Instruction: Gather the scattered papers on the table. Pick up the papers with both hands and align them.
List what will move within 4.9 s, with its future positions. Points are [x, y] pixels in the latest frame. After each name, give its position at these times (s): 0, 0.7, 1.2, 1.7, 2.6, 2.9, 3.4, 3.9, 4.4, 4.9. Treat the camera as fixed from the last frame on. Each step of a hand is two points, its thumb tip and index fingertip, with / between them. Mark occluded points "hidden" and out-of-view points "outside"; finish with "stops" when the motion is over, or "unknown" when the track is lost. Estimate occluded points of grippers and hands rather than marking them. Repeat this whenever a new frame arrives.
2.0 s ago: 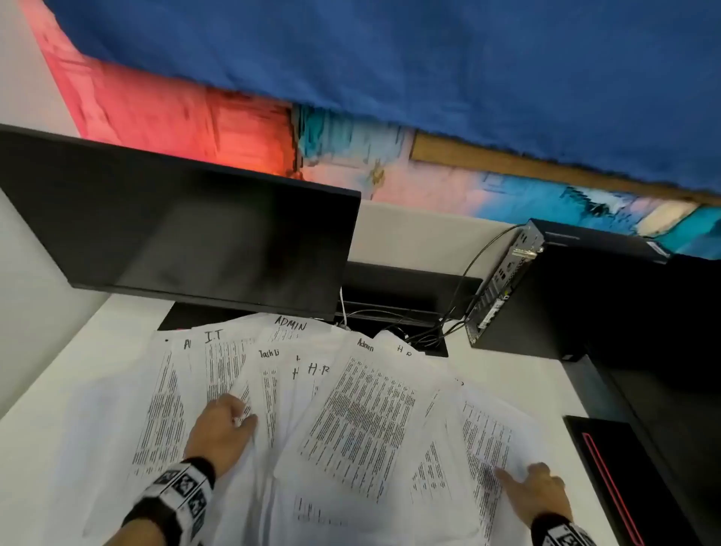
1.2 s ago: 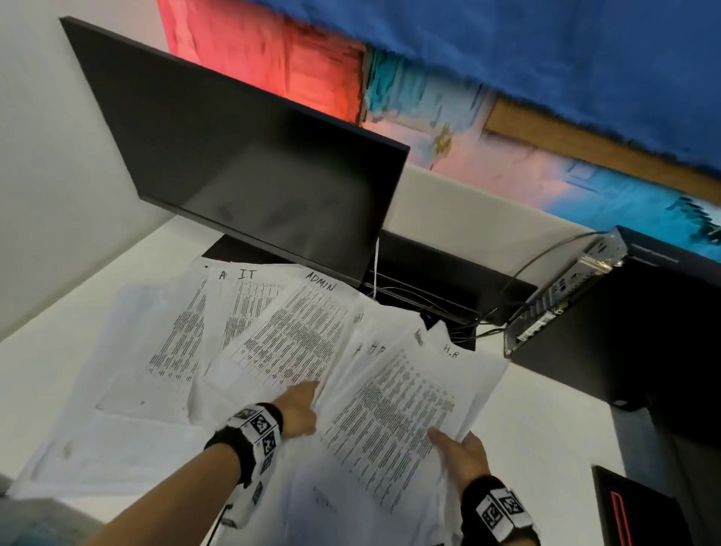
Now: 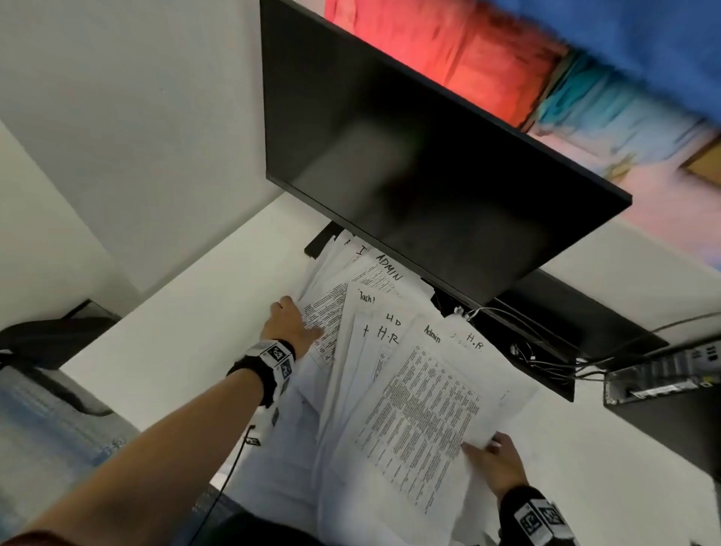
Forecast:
stack of printed white papers: [383, 400] [392, 390] [451, 400] [441, 445] [587, 323] [567, 315] [515, 324] [510, 327] [512, 335] [507, 341]
left hand: [323, 329]/[288, 308] [258, 264]/[252, 251] [391, 393]/[385, 367] [397, 400]/[362, 375] [481, 324]/[474, 287] [479, 314]/[450, 255] [442, 292]/[420, 242] [478, 304]/[457, 273] [485, 343]/[474, 303] [546, 206]/[492, 196]
right hand: [463, 454]/[480, 447] [463, 453]/[476, 454] [509, 444]/[503, 474] [489, 448]/[493, 469] [597, 379]/[622, 353] [577, 381]/[587, 343] [554, 362]/[558, 344] [541, 355]/[555, 336] [533, 364]/[547, 339] [515, 377]/[525, 350]

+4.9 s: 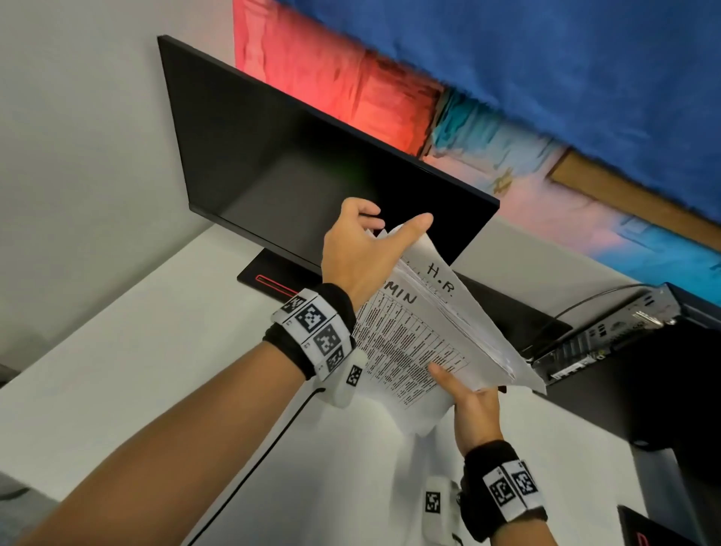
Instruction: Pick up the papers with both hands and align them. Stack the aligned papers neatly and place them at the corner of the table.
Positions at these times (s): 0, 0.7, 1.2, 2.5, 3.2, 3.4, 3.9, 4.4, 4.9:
stack of printed white papers: [417, 338] [406, 332] [436, 324] [414, 307] [373, 351] [372, 351] [372, 351] [385, 344] [373, 344]
left hand: [422, 213]/[384, 208] [371, 207]/[340, 203] [389, 326]/[360, 260] [314, 246]/[314, 247] [316, 291]/[306, 292] [295, 277]/[302, 289] [294, 273]/[291, 294] [319, 309]/[307, 301] [315, 284]/[311, 288]
right hand: [433, 371]/[442, 346] [437, 357]/[441, 338] [479, 352]/[480, 338] [479, 351]/[486, 342] [422, 389]/[446, 365] [444, 376]/[476, 336] [450, 379]/[464, 346] [434, 370]/[447, 356] [436, 385]/[446, 359]

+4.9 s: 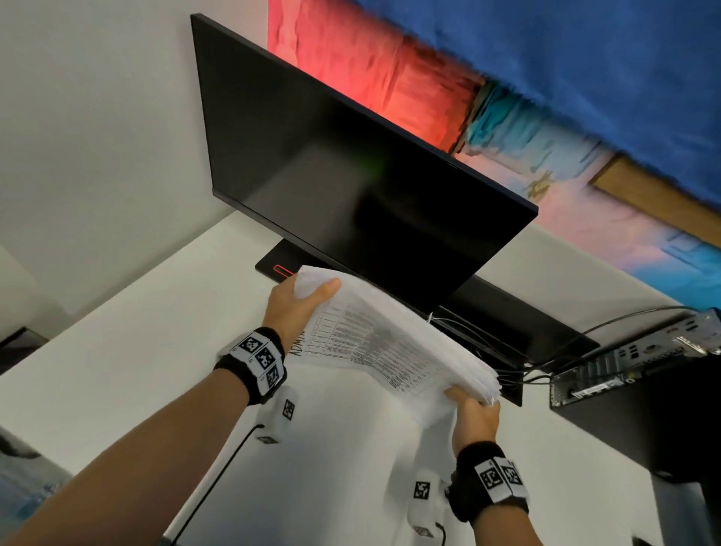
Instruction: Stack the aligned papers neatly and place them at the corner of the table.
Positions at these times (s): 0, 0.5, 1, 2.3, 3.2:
stack of printed white papers: [389, 347] [392, 347] [393, 335] [420, 319] [372, 322]
left hand: [334, 280]/[329, 285] [331, 261]/[326, 287] [336, 319]/[320, 293] [411, 251]/[386, 188] [304, 304]/[306, 294]
right hand: [450, 394]/[463, 368] [498, 349]/[479, 354] [448, 389]/[465, 364] [452, 329]/[450, 314] [383, 365]/[385, 351]

